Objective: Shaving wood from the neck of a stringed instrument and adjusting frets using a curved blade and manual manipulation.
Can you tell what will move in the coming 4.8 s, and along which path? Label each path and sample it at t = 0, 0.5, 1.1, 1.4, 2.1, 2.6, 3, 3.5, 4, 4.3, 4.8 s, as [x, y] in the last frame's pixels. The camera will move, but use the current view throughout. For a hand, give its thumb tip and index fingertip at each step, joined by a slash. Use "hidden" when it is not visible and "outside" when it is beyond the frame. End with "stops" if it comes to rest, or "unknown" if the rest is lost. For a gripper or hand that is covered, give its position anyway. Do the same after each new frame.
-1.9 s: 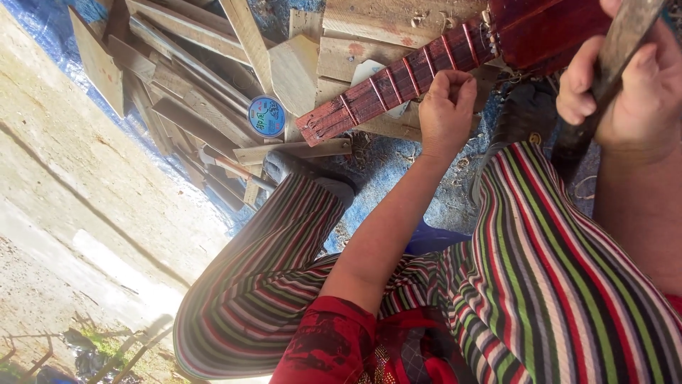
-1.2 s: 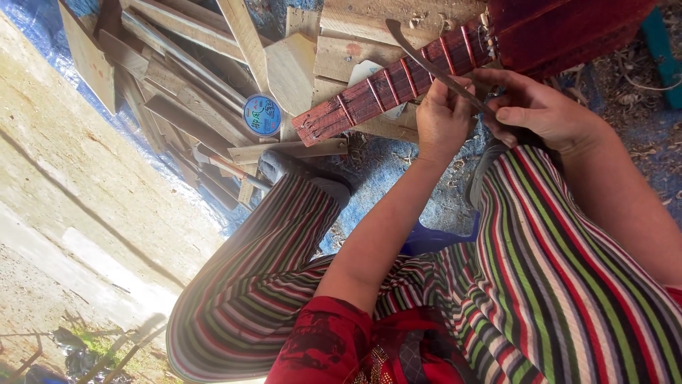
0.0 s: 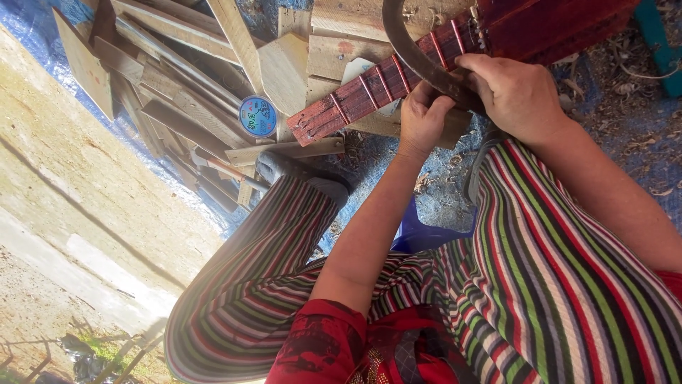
curved sickle blade with dark handle: [448, 84] [448, 78] [445, 78] [445, 77] [445, 74] [446, 73] [447, 72] [442, 76] [447, 73] [446, 68] [448, 66]
left hand: [449, 97]/[456, 86] [457, 100]/[455, 89] [459, 100]/[459, 87] [456, 97]/[456, 89] [459, 98]/[461, 88] [462, 99]/[463, 85] [466, 98]/[468, 86] [458, 98]/[458, 93] [460, 92]/[459, 87] [461, 90]/[463, 91] [461, 88]/[458, 102]
right hand: [475, 74]/[464, 59] [472, 72]/[473, 72] [478, 83]/[474, 74] [461, 106]/[476, 76] [474, 96]/[483, 79] [475, 87]/[487, 79] [480, 81]/[488, 82] [467, 103]/[482, 75] [465, 102]/[482, 78] [465, 97]/[482, 75] [465, 96]/[482, 75]

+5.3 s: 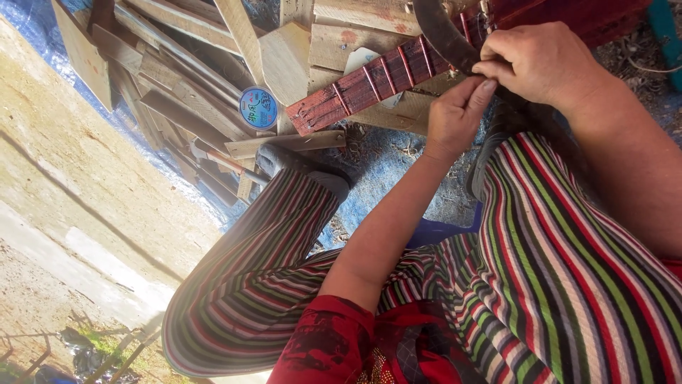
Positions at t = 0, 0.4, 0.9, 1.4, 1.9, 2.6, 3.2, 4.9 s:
curved sickle blade with dark handle: [460, 54] [462, 56] [470, 54] [464, 53] [460, 87] [459, 118] [481, 107] [650, 118]
left hand: [488, 86]/[491, 90] [439, 73]/[419, 96] [485, 136]/[476, 142] [420, 34]/[401, 19] [416, 29]/[414, 13] [466, 62]/[460, 64] [495, 49]/[486, 72] [474, 78]/[476, 85]
right hand: [480, 65]/[495, 60] [485, 52]/[500, 57] [485, 52]/[495, 64] [483, 55]/[493, 63] [487, 54]/[495, 68] [484, 60]/[489, 69] [483, 66]/[486, 75] [614, 84]/[611, 81]

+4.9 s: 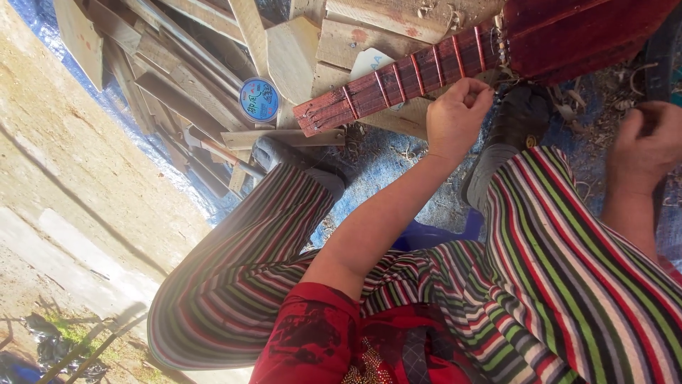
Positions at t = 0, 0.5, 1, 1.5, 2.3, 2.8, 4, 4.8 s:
left hand: [485, 90]/[486, 96] [496, 97]/[496, 96] [473, 73]/[470, 76] [478, 76]/[476, 77] [487, 73]/[480, 83] [480, 71]/[479, 81] [485, 66]/[480, 77] [490, 72]/[479, 74]
right hand: [614, 108]/[611, 104] [505, 77]/[505, 73] [508, 72]/[503, 76] [505, 71]/[498, 69] [493, 72]/[495, 67] [487, 80]/[505, 70] [487, 74]/[499, 74] [495, 73]/[500, 78]

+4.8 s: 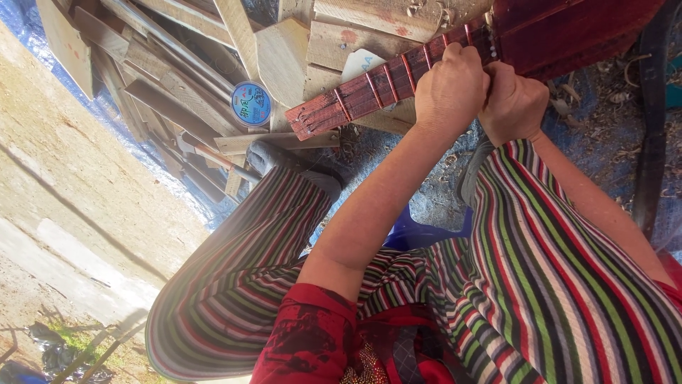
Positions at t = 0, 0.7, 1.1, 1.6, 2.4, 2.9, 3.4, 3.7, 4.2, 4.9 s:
right hand: [483, 70]/[488, 75] [478, 74]/[488, 66] [482, 66]/[492, 70] [475, 66]/[490, 71] [477, 66]/[490, 72] [491, 69]/[492, 73] [481, 71]/[483, 68] [484, 69]/[484, 72] [506, 67]/[513, 68] [538, 38]/[546, 41]

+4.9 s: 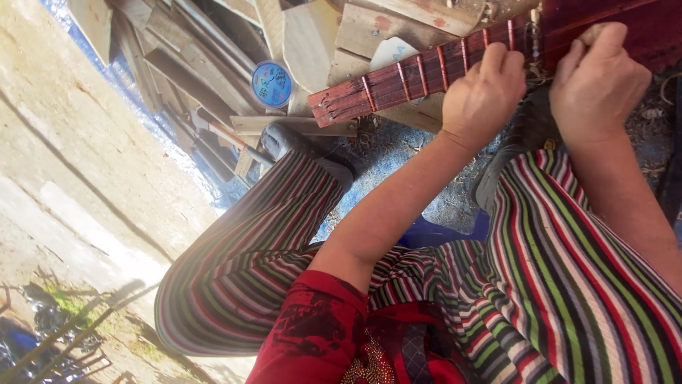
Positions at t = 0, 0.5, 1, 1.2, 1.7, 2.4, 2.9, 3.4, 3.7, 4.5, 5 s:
left hand: [518, 60]/[507, 76] [516, 105]/[521, 100] [491, 86]/[494, 72] [488, 82]/[492, 68] [488, 77]/[493, 59] [527, 60]/[527, 61] [516, 54]/[507, 60] [513, 64]/[509, 67] [515, 59]/[505, 60] [517, 60]/[505, 62] [507, 61]/[498, 65]
right hand: [579, 40]/[589, 44] [586, 38]/[596, 41] [574, 47]/[579, 54] [567, 52]/[572, 58] [531, 66]/[533, 68] [531, 68]/[537, 70] [511, 76]/[527, 78] [515, 78]/[525, 77] [511, 79]/[523, 81] [530, 67]/[530, 68] [509, 59]/[527, 82]

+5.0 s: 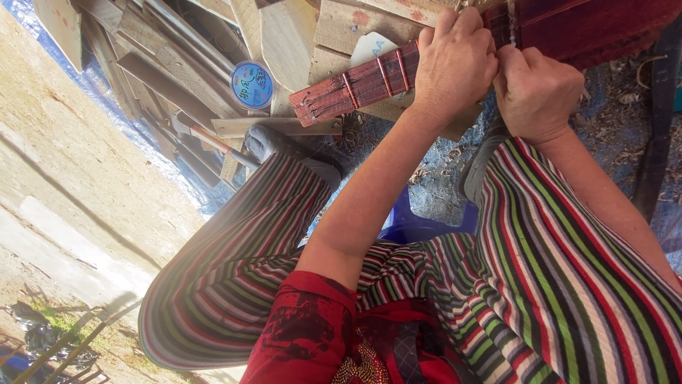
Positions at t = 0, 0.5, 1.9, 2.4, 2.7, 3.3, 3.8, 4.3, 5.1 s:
left hand: [488, 53]/[480, 58] [486, 62]/[477, 67] [479, 65]/[478, 68] [478, 60]/[475, 65] [485, 53]/[477, 64] [489, 52]/[493, 54] stops
right hand: [490, 51]/[510, 74] [508, 59]/[511, 61] [510, 61]/[504, 61] [497, 54]/[502, 63] [494, 48]/[506, 65] [505, 47]/[510, 58] [498, 52]/[514, 62] [495, 56]/[515, 71] [495, 49]/[512, 65]

